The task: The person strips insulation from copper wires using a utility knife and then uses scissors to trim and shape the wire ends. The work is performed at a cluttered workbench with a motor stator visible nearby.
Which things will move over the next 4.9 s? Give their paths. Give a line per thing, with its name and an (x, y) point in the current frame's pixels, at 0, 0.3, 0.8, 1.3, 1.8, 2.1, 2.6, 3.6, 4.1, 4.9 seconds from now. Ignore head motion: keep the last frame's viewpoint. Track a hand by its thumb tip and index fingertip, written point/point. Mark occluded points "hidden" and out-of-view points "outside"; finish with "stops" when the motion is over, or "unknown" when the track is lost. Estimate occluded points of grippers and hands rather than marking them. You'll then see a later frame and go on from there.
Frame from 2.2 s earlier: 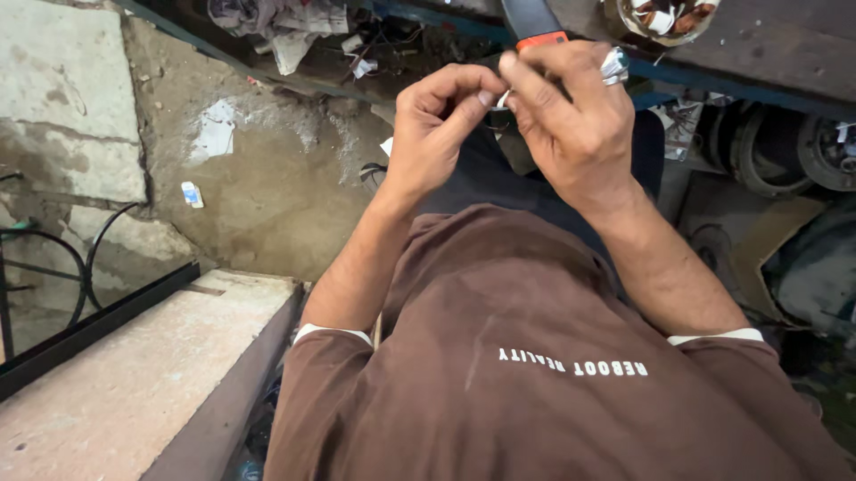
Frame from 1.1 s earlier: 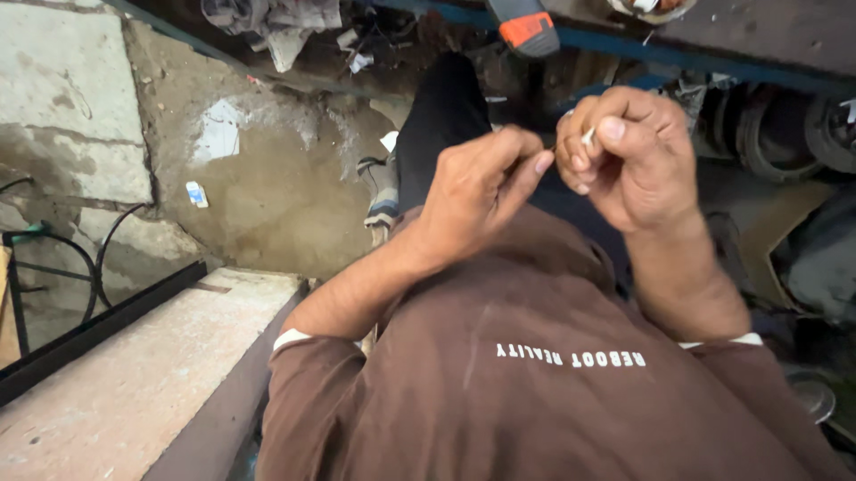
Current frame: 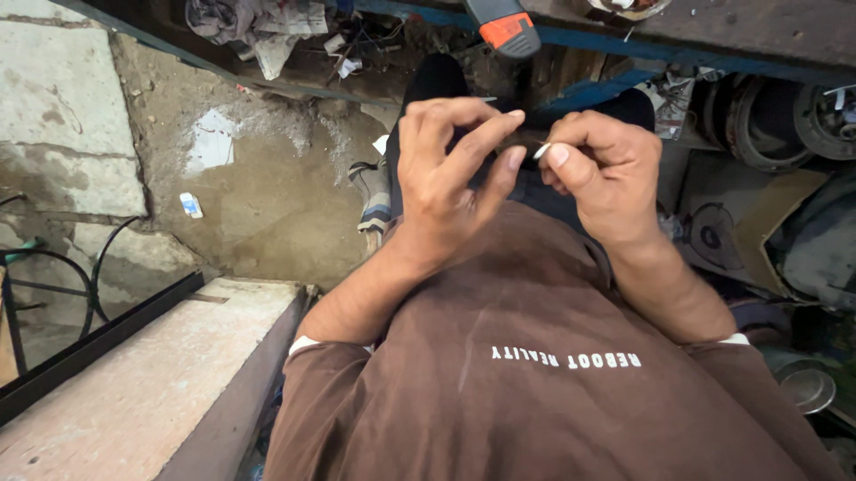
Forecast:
orange and grey utility knife: (499, 13) (499, 13) (499, 13) (499, 13) (499, 13) (499, 13) (499, 13) (516, 36) (535, 65) (555, 81)
copper wire with white sleeve: (542, 150) (539, 152) (539, 154) (545, 158) (513, 145) (497, 108) (479, 107) (452, 12) (471, 5) outside
left hand: (513, 147)/(511, 114) (533, 155)/(533, 140) (528, 151)/(524, 146) (538, 154)/(533, 146) (516, 160)/(525, 133) (478, 130)/(485, 122) (467, 118)/(478, 119) (440, 31)/(435, 16) outside (470, 25)/outside
right hand: (556, 144)/(549, 156) (544, 152)/(542, 162) (538, 160)/(541, 162) (544, 164)/(547, 166) (521, 148)/(528, 153) (510, 87)/(518, 94) (485, 98)/(493, 94) (525, 116)/(545, 53) (550, 126)/(558, 80) (557, 123)/(575, 83)

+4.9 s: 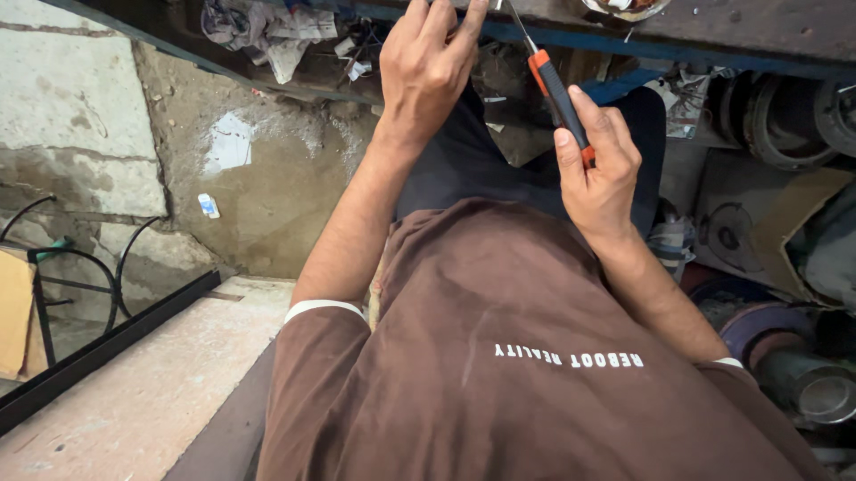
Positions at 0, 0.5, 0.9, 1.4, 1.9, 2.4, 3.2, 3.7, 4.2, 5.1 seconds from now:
orange and grey utility knife: (552, 87) (545, 84) (548, 85) (555, 80) (570, 73) (453, 4) stops
copper wire with white sleeve: (496, 5) (494, 7) (496, 6) (498, 5) (455, 28) (453, 83) (484, 141) (488, 142) (488, 139) (482, 127)
left hand: (470, 34)/outside (480, 27)/outside (486, 20)/outside (486, 25)/outside (443, 41)/(441, 29) (451, 110)/(456, 107) (480, 151)/(480, 146) (485, 150)/(488, 150) (485, 149)/(487, 145) (480, 142)/(479, 139)
right hand: (558, 128)/(574, 88) (555, 126)/(569, 85) (557, 128)/(568, 83) (561, 124)/(576, 79) (561, 126)/(597, 77) (482, 70)/(487, 23) (496, 135)/(495, 130) (501, 133)/(494, 134) (501, 132)/(497, 127) (484, 132)/(486, 128)

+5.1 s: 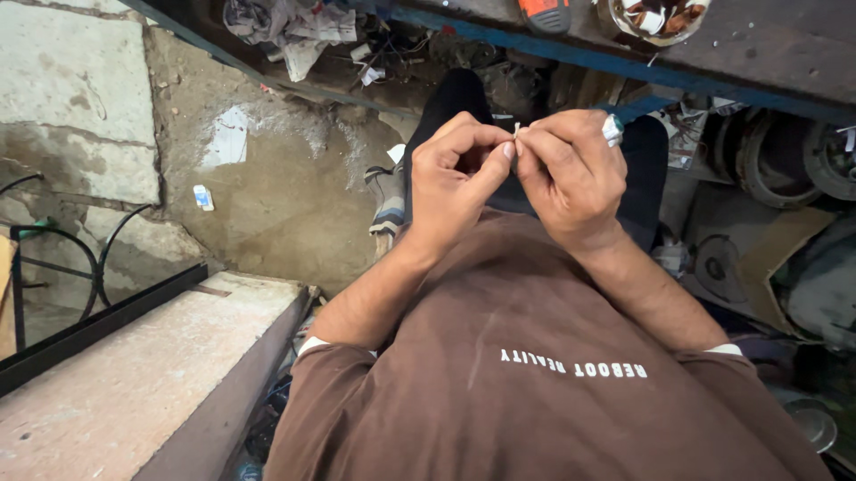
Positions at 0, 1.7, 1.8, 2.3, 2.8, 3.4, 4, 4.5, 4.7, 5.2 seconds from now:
orange and grey utility knife: (544, 11) outside outside (587, 110) (648, 137) (596, 64) (585, 57) (589, 63) (589, 64) (581, 65)
copper wire with white sleeve: (516, 131) (485, 68) (479, 65) (462, 97) (539, 10) (535, 4) stops
left hand: (511, 145)/(510, 142) (479, 75)/(476, 82) (473, 63)/(467, 80) (458, 95)/(456, 100) (528, 23)/(529, 9) (521, 25)/(520, 10) (516, 21)/(510, 12) stops
right hand: (517, 136)/(523, 132) (526, 3)/outside (537, 4)/outside (597, 146)/(575, 142) (632, 191)/(620, 161) (560, 129)/(581, 75) (559, 127)/(571, 75) (564, 124)/(582, 70) (565, 125)/(583, 71) (556, 125)/(573, 73)

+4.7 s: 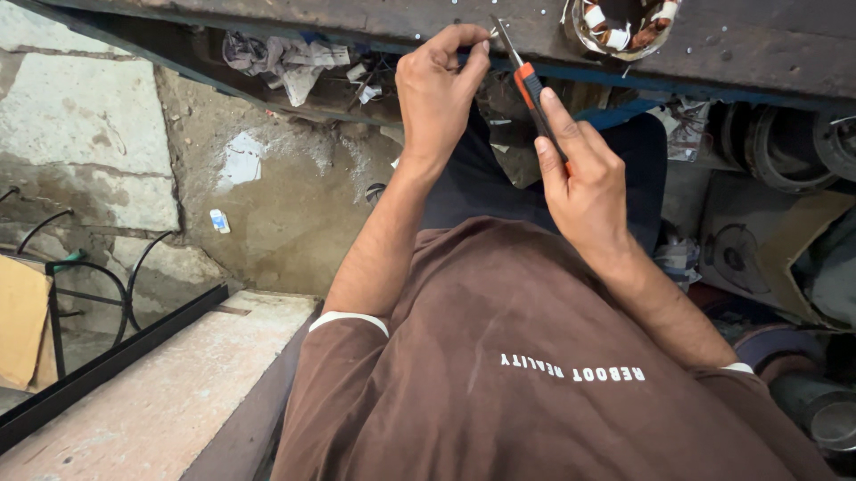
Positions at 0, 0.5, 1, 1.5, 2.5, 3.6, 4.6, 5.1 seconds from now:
left hand: (483, 43)/(481, 35) (485, 40)/(481, 35) (486, 41)/(481, 35) (483, 39)/(478, 38) (486, 38)/(479, 35) (485, 37)/(480, 34) (482, 55)/(488, 54) (475, 38)/(472, 48)

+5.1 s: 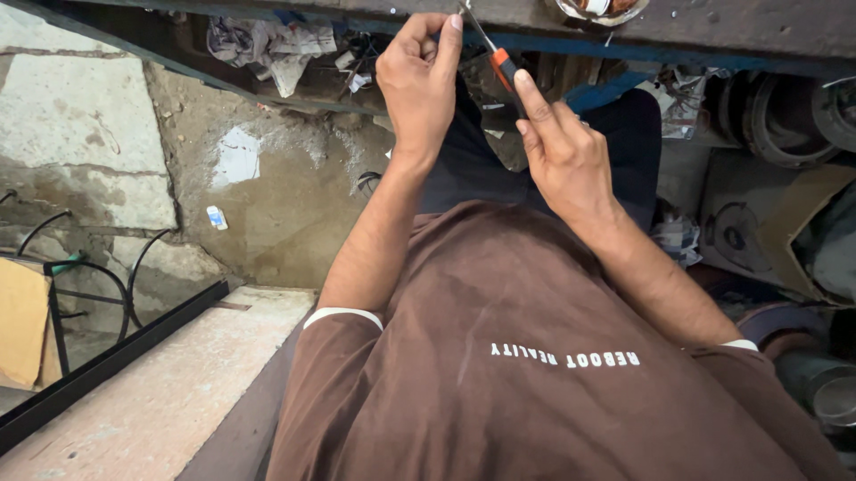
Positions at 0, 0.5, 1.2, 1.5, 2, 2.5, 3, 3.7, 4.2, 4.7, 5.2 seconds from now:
orange and grey utility knife: (510, 76) (492, 63) (527, 44) outside outside stops
copper wire with white sleeve: (461, 9) (451, 15) (458, 39) (447, 123) (478, 140) (543, 179) (556, 169) (568, 159) (569, 164) (571, 160) (575, 159)
left hand: (453, 19)/(451, 29) (451, 24)/(447, 29) (449, 63)/(452, 65) (446, 133)/(450, 134) (478, 143)/(482, 140) (542, 177)/(547, 169) (554, 169)/(554, 165) (563, 161)/(562, 158) (558, 164)/(558, 168) (562, 164)/(562, 168) (565, 165)/(567, 153)
right hand: (521, 121)/(522, 71) (507, 113)/(505, 62) (512, 103)/(540, 36) (485, 39)/outside (503, 163)/(494, 126) (540, 183)/(545, 175) (556, 170)/(558, 167) (570, 163)/(573, 157) (579, 168)/(584, 160) stops

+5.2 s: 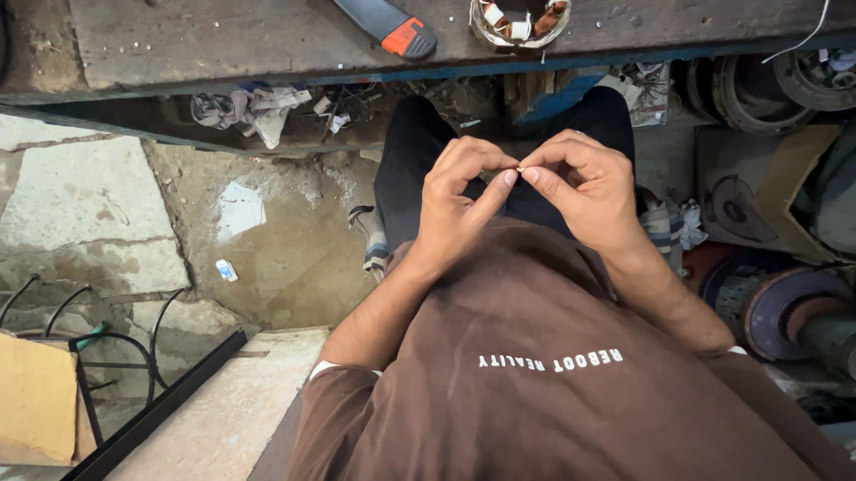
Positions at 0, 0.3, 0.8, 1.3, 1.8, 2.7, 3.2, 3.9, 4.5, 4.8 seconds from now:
copper wire with white sleeve: (519, 168) (518, 169) (519, 166) (526, 165) (519, 162) (499, 182) (532, 169) (526, 167) stops
left hand: (509, 176)/(508, 165) (514, 178)/(509, 169) (512, 172)/(509, 168) (519, 165)/(518, 166) (516, 148)/(518, 159) (440, 127)/(448, 131) (491, 151)/(493, 152) (521, 175)/(516, 165) (516, 176)/(518, 183) (508, 172)/(513, 181)

